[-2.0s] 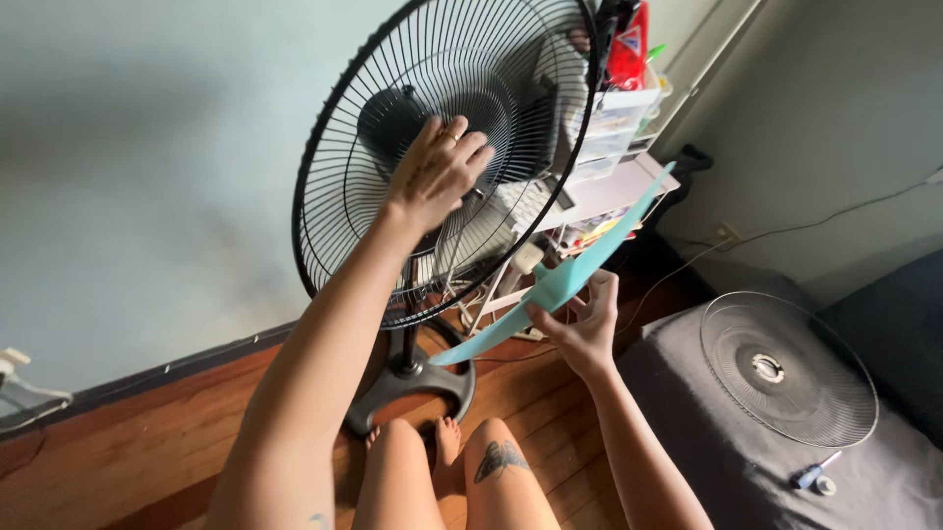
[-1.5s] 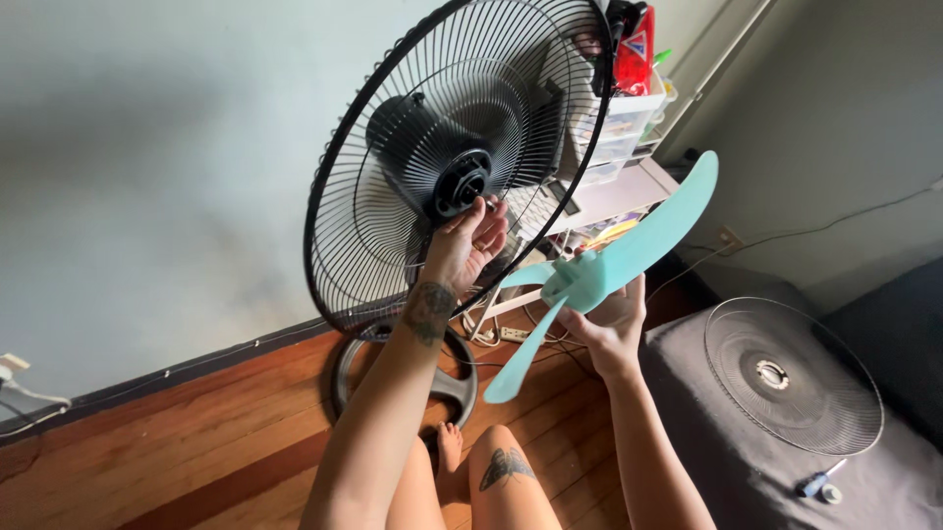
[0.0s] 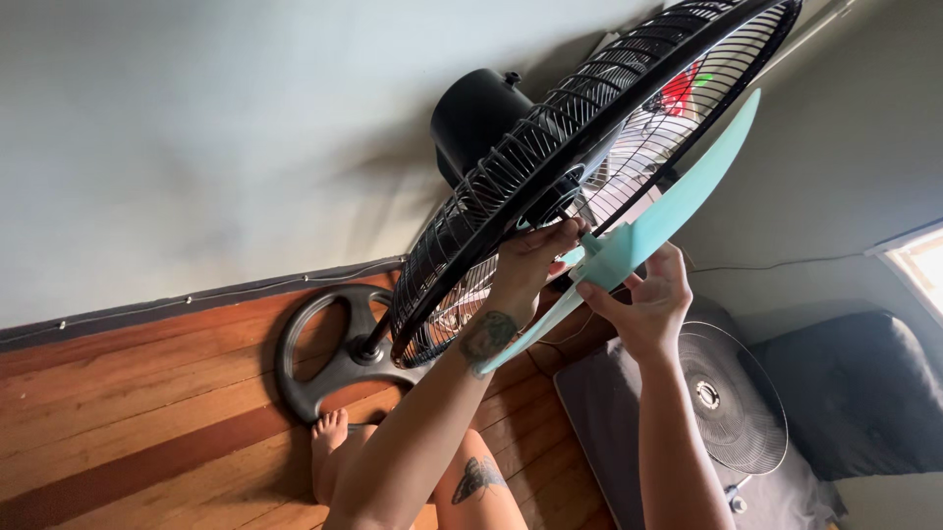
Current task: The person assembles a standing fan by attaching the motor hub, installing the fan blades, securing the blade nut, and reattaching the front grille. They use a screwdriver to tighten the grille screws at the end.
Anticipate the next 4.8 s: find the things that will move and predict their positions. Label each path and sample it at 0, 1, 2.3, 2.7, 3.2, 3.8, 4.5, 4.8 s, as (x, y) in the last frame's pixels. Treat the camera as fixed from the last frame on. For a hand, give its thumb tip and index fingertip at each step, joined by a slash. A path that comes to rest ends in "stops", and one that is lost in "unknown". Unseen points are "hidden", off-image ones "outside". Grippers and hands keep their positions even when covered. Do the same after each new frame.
turquoise three-blade fan propeller: (613, 256) (607, 252) (625, 236) (603, 222) (609, 219) (606, 216) (608, 224) (606, 206)
black standing fan with rear grille: (548, 194) (537, 195) (553, 182) (550, 183) (556, 187) (571, 185) (564, 183) (564, 183)
left hand: (574, 228)/(581, 230) (571, 225)/(580, 231) (489, 107)/(449, 85) (511, 125)/(483, 115) (511, 128)/(477, 112) (518, 133)/(480, 95) (431, 164)/(407, 106) (489, 259)/(537, 210)
right hand: (584, 284)/(629, 240) (587, 273)/(617, 240) (592, 257)/(627, 217) (575, 253)/(616, 211) (575, 243)/(611, 206) (588, 240)/(611, 206) (567, 243)/(623, 189) (560, 221)/(634, 172)

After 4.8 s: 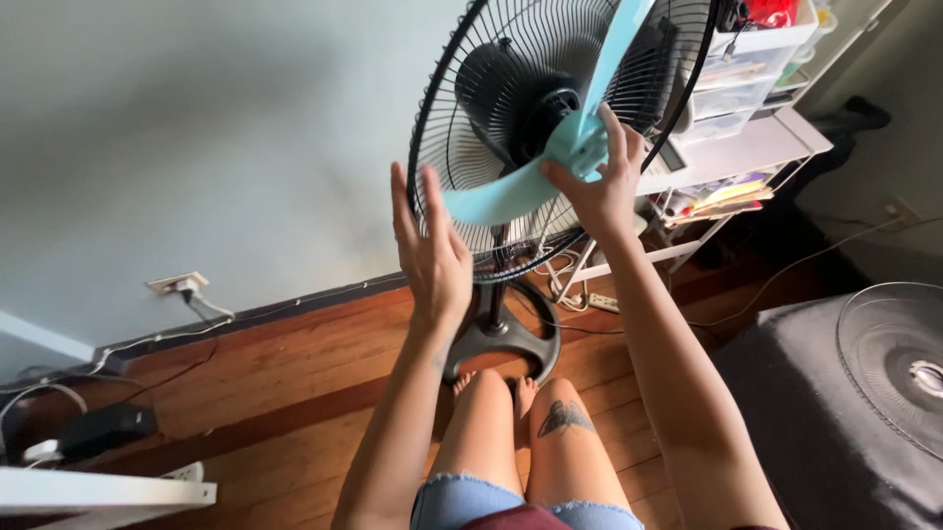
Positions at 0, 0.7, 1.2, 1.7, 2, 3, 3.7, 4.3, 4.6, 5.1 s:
turquoise three-blade fan propeller: (578, 146) (571, 177) (535, 201) (535, 201) (535, 201) (535, 201) (535, 201) (535, 201) (529, 189) (530, 187)
small grey-blue blade nut: outside outside outside outside outside outside (835, 340) (566, 244) (536, 213) (536, 204)
left hand: (440, 208)/(427, 160) (405, 205)/(398, 147) (713, 401)/(731, 383) (894, 500)/(926, 499) outside outside (738, 335)/(721, 337) (449, 264)/(431, 252) (475, 230)/(476, 226) (468, 222)/(461, 216)
right hand: (546, 170)/(605, 107) (533, 210)/(603, 153) (763, 366)/(817, 365) outside outside outside (836, 359)/(830, 333) (561, 263)/(579, 243) (531, 229)/(545, 212) (536, 222)/(532, 206)

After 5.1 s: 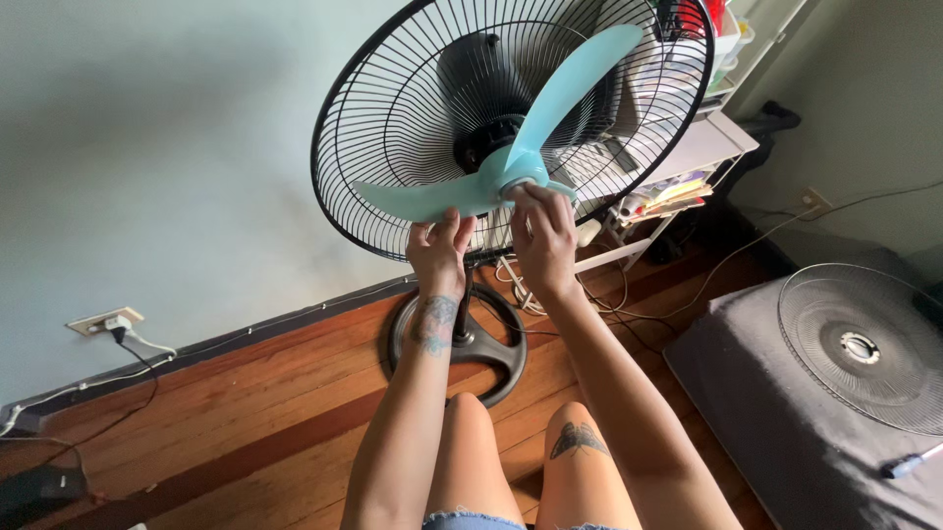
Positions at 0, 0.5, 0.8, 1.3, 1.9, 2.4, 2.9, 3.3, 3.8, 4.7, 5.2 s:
turquoise three-blade fan propeller: (514, 174) (519, 171) (523, 169) (522, 171) (521, 177) (521, 175) (522, 176) (524, 177) (523, 176) (538, 180) (541, 178)
left hand: (453, 212)/(446, 207) (462, 209)/(454, 201) (462, 208)/(453, 200) (467, 206)/(452, 198) (514, 197)/(514, 200) (514, 197)/(513, 197) (500, 188)/(506, 195) (494, 186)/(503, 194) (514, 223)/(496, 234) (458, 193)/(478, 165) (454, 194)/(477, 166)
right hand: (520, 205)/(516, 190) (522, 198)/(531, 182) (522, 198)/(531, 182) (526, 199)/(521, 183) (522, 207)/(535, 189) (523, 197)/(535, 189) (531, 191)/(531, 192) (530, 188)/(541, 186) (541, 188)/(523, 195) (547, 194)/(535, 204) (537, 190)/(551, 191)

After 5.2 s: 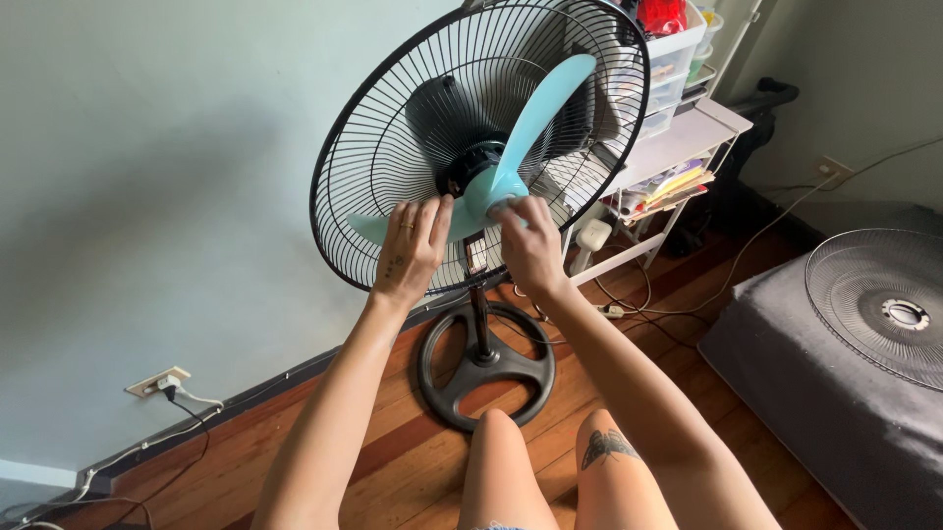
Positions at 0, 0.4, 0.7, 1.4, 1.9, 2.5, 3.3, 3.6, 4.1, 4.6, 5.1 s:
turquoise three-blade fan propeller: (495, 196) (497, 197) (497, 200) (481, 213) (475, 220) (479, 217) (476, 210) (475, 212) (474, 215) (480, 210) (487, 196)
small grey-blue blade nut: (501, 211) (502, 211) (508, 212) (502, 222) (498, 228) (495, 226) (492, 221) (490, 222) (488, 226) (493, 220) (497, 205)
left hand: (430, 224)/(444, 195) (431, 225)/(447, 195) (432, 229)/(446, 198) (396, 258)/(366, 208) (383, 248)/(381, 248) (386, 244)/(383, 245) (382, 240)/(381, 239) (380, 235)/(379, 234) (380, 187)/(376, 179) (376, 213)/(371, 210) (386, 208)/(380, 208)
right hand: (503, 207)/(517, 205) (514, 203)/(508, 213) (517, 206)/(521, 217) (494, 229)/(517, 221) (492, 225)/(504, 230) (505, 220)/(488, 229) (482, 239)/(488, 225) (484, 239)/(486, 225) (493, 239)/(500, 226) (500, 212)/(478, 238) (500, 195)/(493, 224)

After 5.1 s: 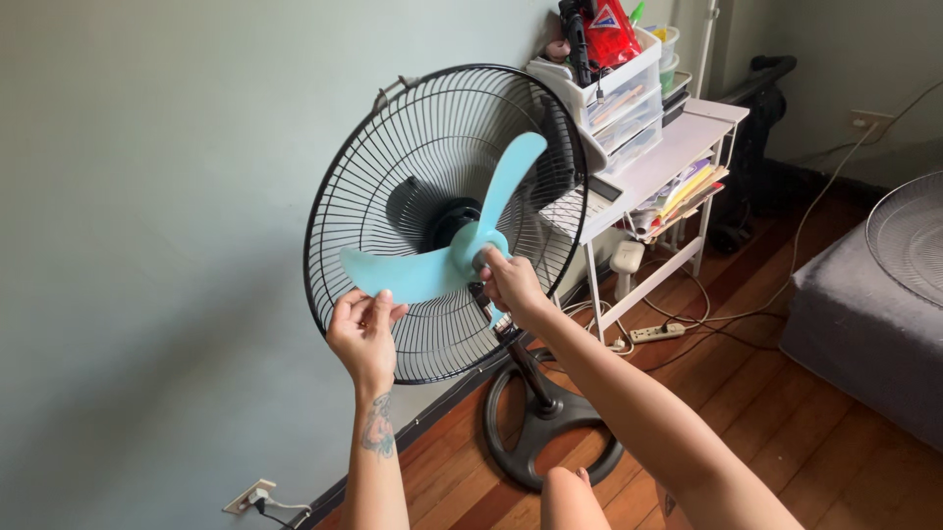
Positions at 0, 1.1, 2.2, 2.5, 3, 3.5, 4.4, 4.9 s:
turquoise three-blade fan propeller: (479, 250) (430, 272) stops
round wire front grille: (911, 238) (911, 238) outside outside (939, 172) (597, 220) (556, 215) (516, 240)
small grey-blue blade nut: (485, 259) hidden hidden hidden (429, 283) stops
black standing fan with rear grille: (455, 230) (455, 230) (455, 230) (455, 230) (455, 230) (455, 230) (438, 233) (412, 240)
left hand: (382, 292)/(378, 293) (709, 358)/(690, 317) (808, 313)/(815, 302) (788, 323)/(789, 309) (713, 319)/(655, 261) (509, 393)/(474, 346) (469, 365)/(466, 360) (455, 360)/(448, 348)
right hand: (487, 248)/(488, 276) (784, 324)/(755, 333) outside outside outside (882, 138)/(840, 104) (742, 72)/(712, 73) (693, 76)/(652, 82)

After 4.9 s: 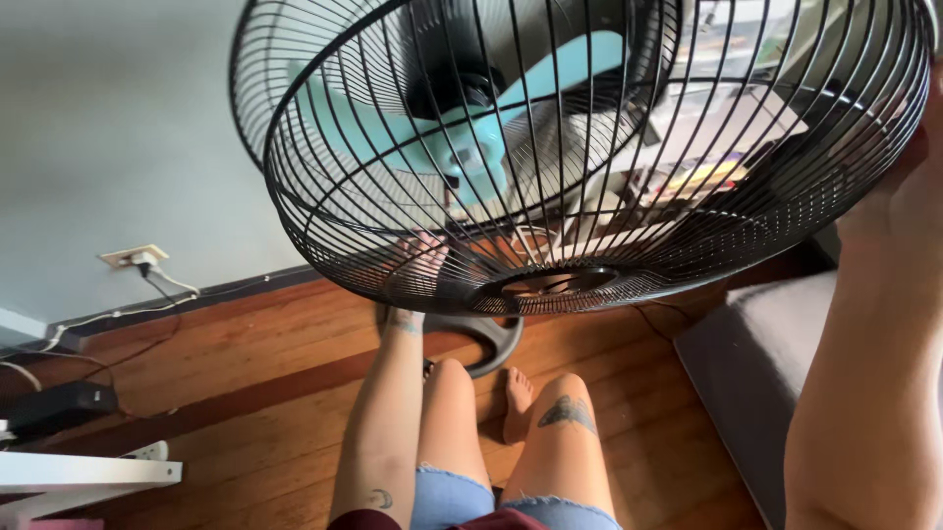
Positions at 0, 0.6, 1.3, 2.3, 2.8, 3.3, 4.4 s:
round wire front grille: (589, 162) (514, 145) (481, 129) (488, 127) (602, 141) (699, 152) (474, 131)
left hand: (440, 246)/(438, 231) (428, 243)/(437, 233) (463, 266)/(448, 232) (467, 259)/(460, 238) (486, 230)/(486, 228) (479, 234)/(476, 234) (479, 273)/(468, 232)
right hand: (939, 88)/(886, 67) (787, 53)/(761, 66) (705, 17)/(691, 30) (737, 0)/(726, 16) unknown

